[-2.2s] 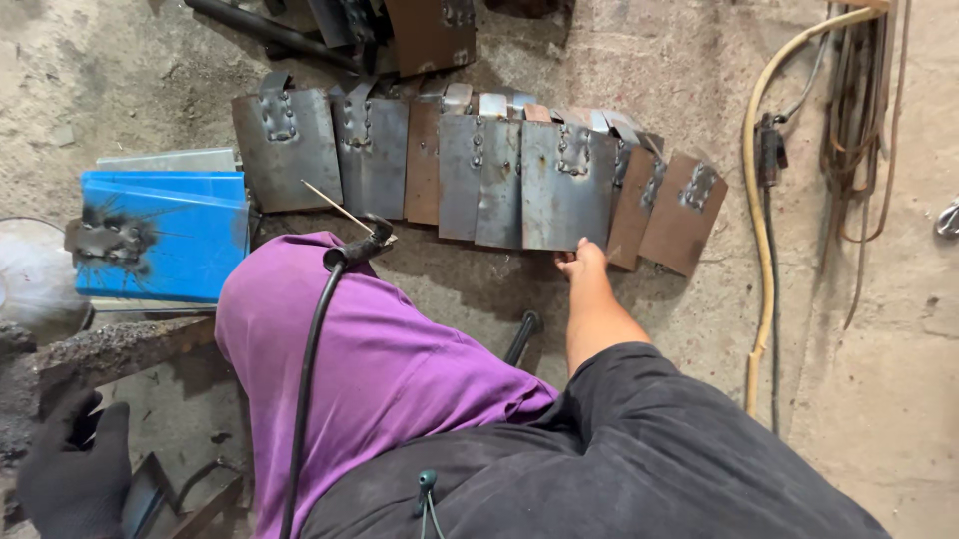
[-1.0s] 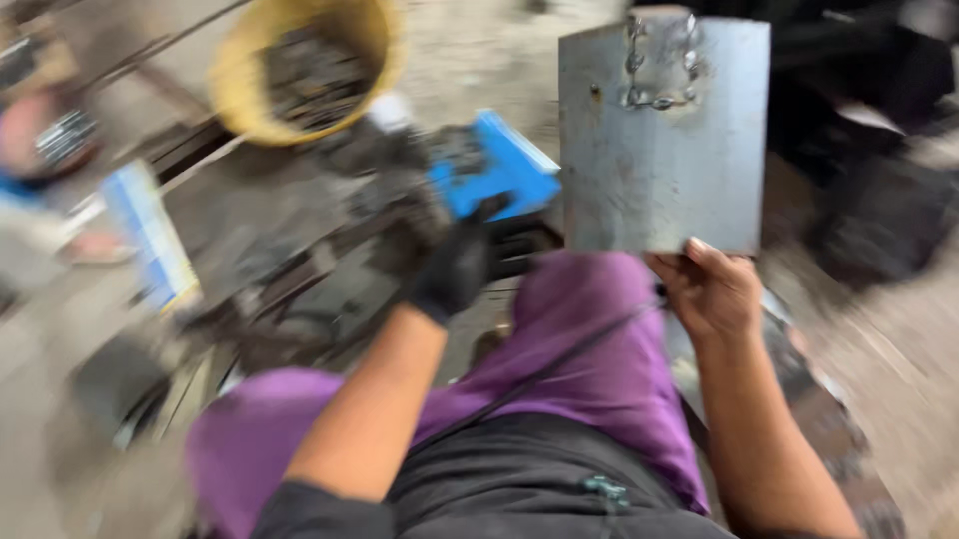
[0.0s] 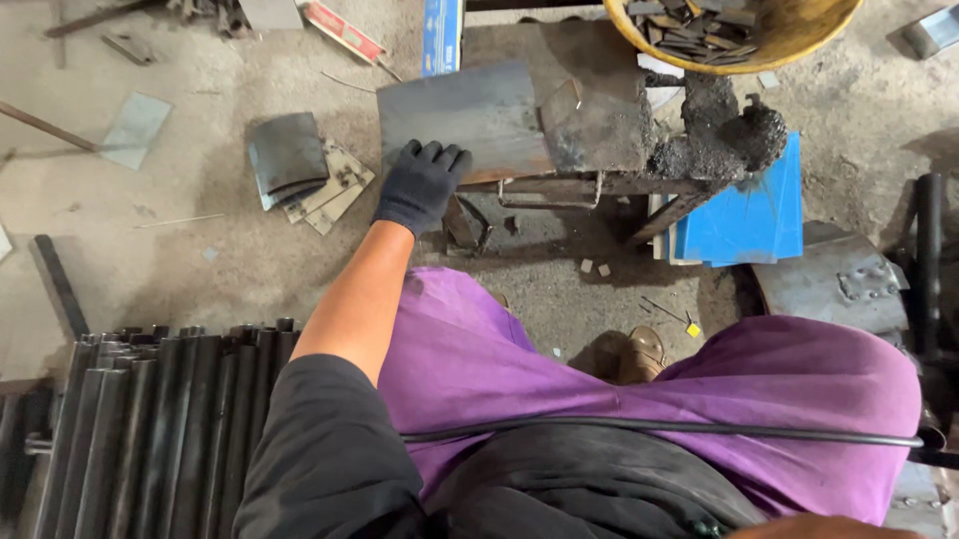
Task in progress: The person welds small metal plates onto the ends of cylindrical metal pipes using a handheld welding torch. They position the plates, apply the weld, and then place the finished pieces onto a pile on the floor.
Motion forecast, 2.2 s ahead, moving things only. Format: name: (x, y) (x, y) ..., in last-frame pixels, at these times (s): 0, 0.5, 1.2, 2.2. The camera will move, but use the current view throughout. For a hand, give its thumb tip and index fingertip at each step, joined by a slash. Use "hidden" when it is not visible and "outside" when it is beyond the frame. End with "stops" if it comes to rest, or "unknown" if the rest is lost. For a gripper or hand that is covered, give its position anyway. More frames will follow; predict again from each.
gray steel plate with welded tab: (462, 123) (481, 132) (483, 113) (483, 113)
left hand: (449, 175)/(460, 157) (463, 185)/(479, 165) (271, 425)/(272, 433) (364, 450)/(366, 447)
right hand: (722, 370)/(736, 335) (729, 345)/(744, 291) (685, 320)/(691, 270) (443, 258)/(433, 237)

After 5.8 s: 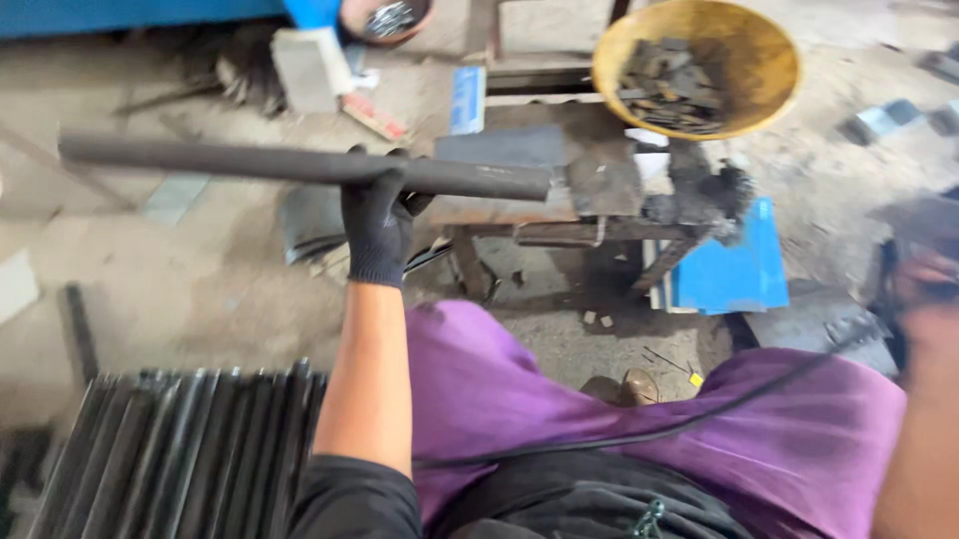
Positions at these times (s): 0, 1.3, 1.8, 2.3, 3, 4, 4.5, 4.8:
dark steel pipe: (307, 165) (393, 166) (404, 169) (408, 172) (418, 177) (425, 183) stops
welding electrode holder with cable: (902, 284) (723, 211) (664, 225) (669, 229) (672, 228) (671, 236) (665, 236) (654, 235)
left hand: (395, 172)/(367, 150) (462, 177)/(422, 158) (469, 179)/(425, 160) (472, 181)/(421, 164) (478, 184)/(425, 168) (480, 184)/(430, 171) (481, 186)/(433, 175) (481, 187)/(438, 176)
right hand: outside/(954, 216) (677, 242)/(725, 202) (626, 266)/(669, 220) (630, 264)/(675, 232) (628, 257)/(674, 221) (629, 260)/(671, 232) (621, 261)/(667, 230) (615, 267)/(659, 228)

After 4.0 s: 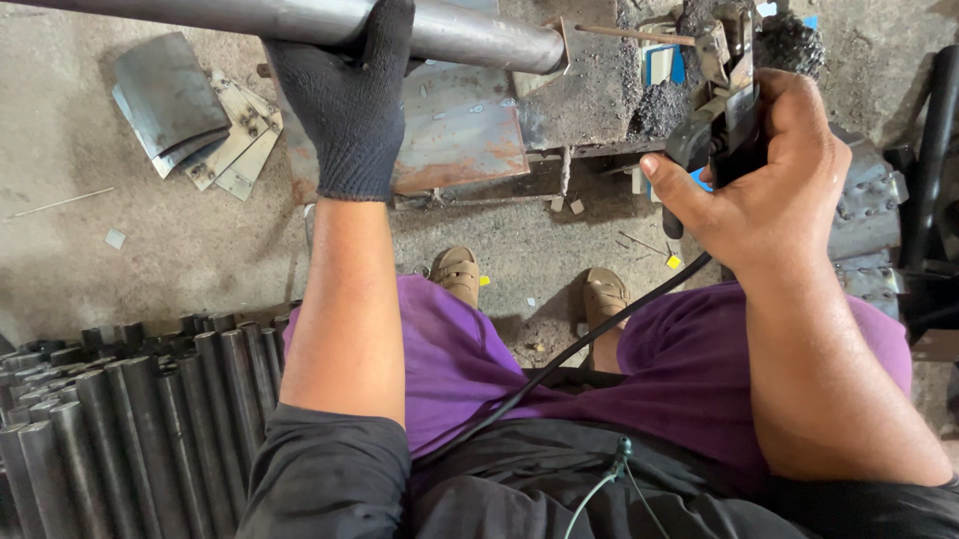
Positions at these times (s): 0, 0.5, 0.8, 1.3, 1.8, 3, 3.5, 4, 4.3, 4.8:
dark steel pipe: (300, 12) (304, 16) (304, 16) (313, 23) (317, 18) (321, 17) (323, 20) (330, 18) (326, 14) (334, 11)
welding electrode holder with cable: (731, 120) (723, 120) (704, 119) (718, 116) (719, 114) (725, 114) (724, 116) (699, 121) stops
left hand: (401, 10)/outside (404, 13)/outside (404, 18)/outside (410, 10)/outside (405, 5)/outside (401, 7)/outside (406, 4)/outside (410, 3)/outside outside outside
right hand: (654, 158)/(734, 111) (641, 161)/(728, 108) (630, 171)/(715, 106) (637, 162)/(728, 106) (640, 163)/(727, 106) (645, 170)/(730, 106) (644, 171)/(729, 104) (623, 179)/(710, 102) (623, 170)/(701, 105) (630, 162)/(725, 82)

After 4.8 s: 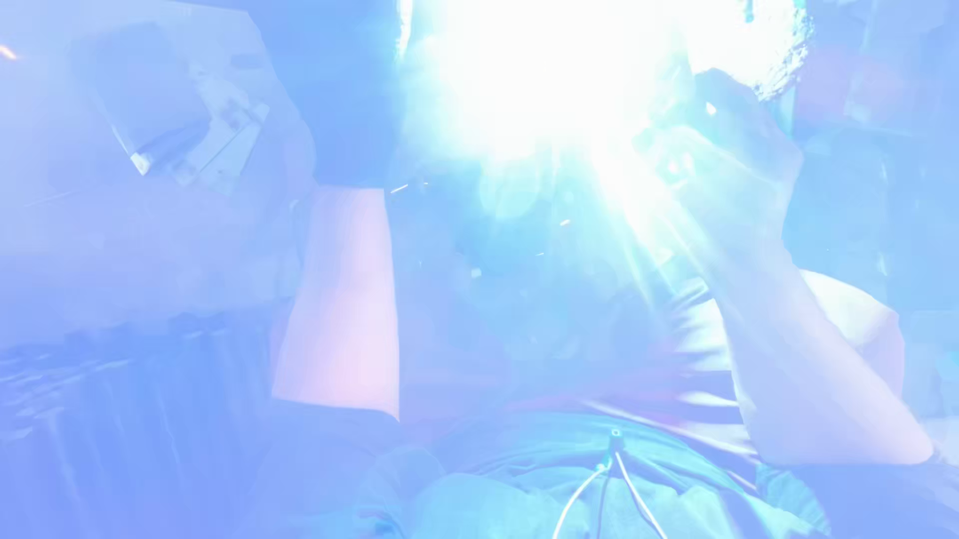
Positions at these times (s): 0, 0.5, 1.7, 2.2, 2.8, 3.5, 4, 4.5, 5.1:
dark steel pipe: (324, 27) (331, 23) hidden hidden hidden (324, 8) (311, 9) (323, 8) (329, 7)
welding electrode holder with cable: (671, 122) (672, 120) (670, 125) (683, 118) (661, 114) (725, 98) (616, 196) (561, 201) (561, 187)
right hand: (613, 163)/(697, 85) (615, 171)/(689, 97) (621, 178)/(683, 105) (627, 173)/(681, 115) (615, 171)/(669, 103) (652, 136)/(701, 108) (575, 228)/(611, 157) (538, 232)/(561, 170) (539, 209)/(557, 182)

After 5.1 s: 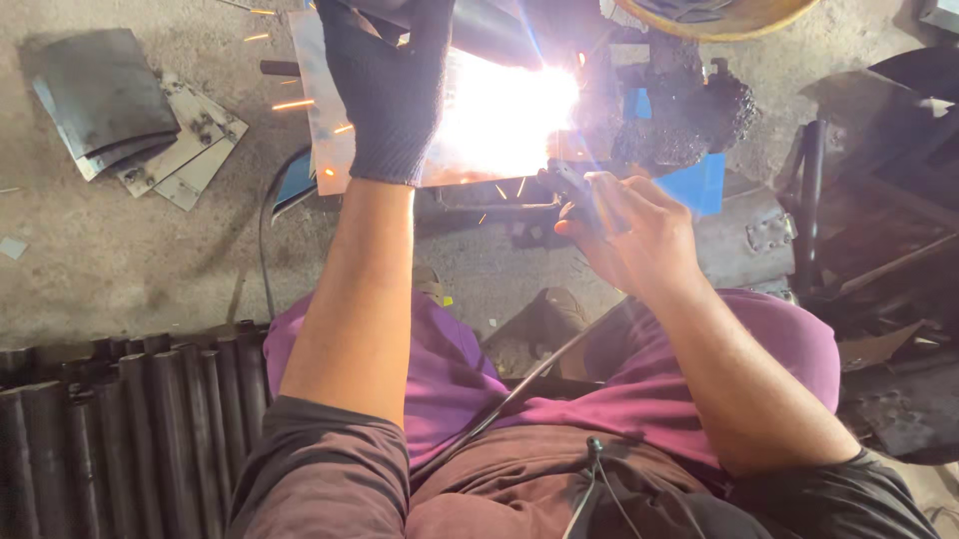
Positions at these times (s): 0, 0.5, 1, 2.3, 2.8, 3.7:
gray steel plate with welded tab: (450, 108) (450, 108) (450, 108) (450, 108) (390, 28) (591, 68)
dark steel pipe: (393, 6) (460, 22) (466, 20) (332, 13) (540, 25) (432, 40)
welding electrode holder with cable: (584, 198) (592, 197) (590, 201) (779, 154) (665, 172) (621, 175)
left hand: outside outside outside/(403, 1) outside (586, 51)/(561, 10) outside
right hand: (560, 218)/(583, 192) (568, 212)/(580, 184) (563, 228)/(597, 170) (801, 139)/(793, 108) (614, 210)/(675, 140) (581, 213)/(637, 143)

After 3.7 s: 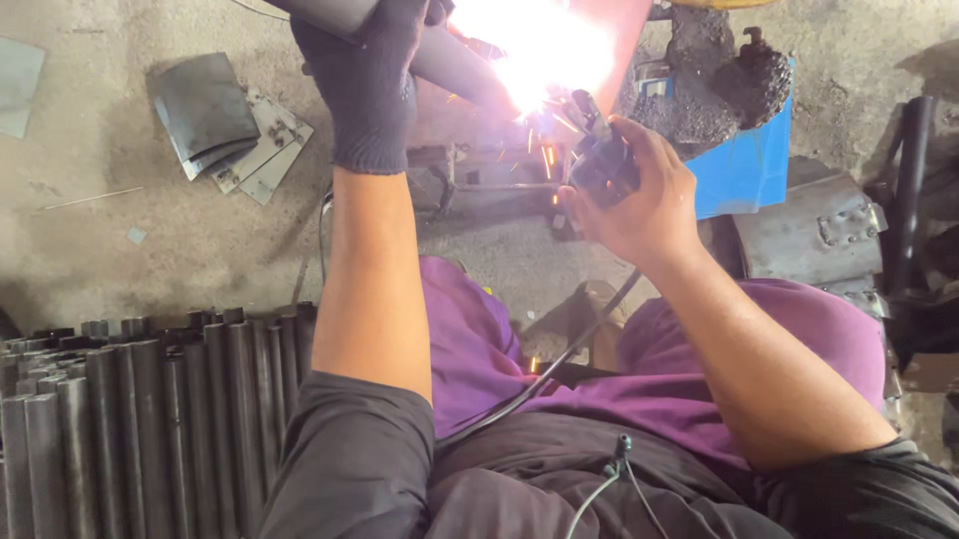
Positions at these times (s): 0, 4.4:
gray steel plate with welded tab: (587, 52) (617, 254)
dark steel pipe: (397, 33) (599, 114)
welding electrode holder with cable: (602, 153) (933, 159)
left hand: outside (614, 160)/(607, 122)
right hand: (566, 191)/(616, 120) outside

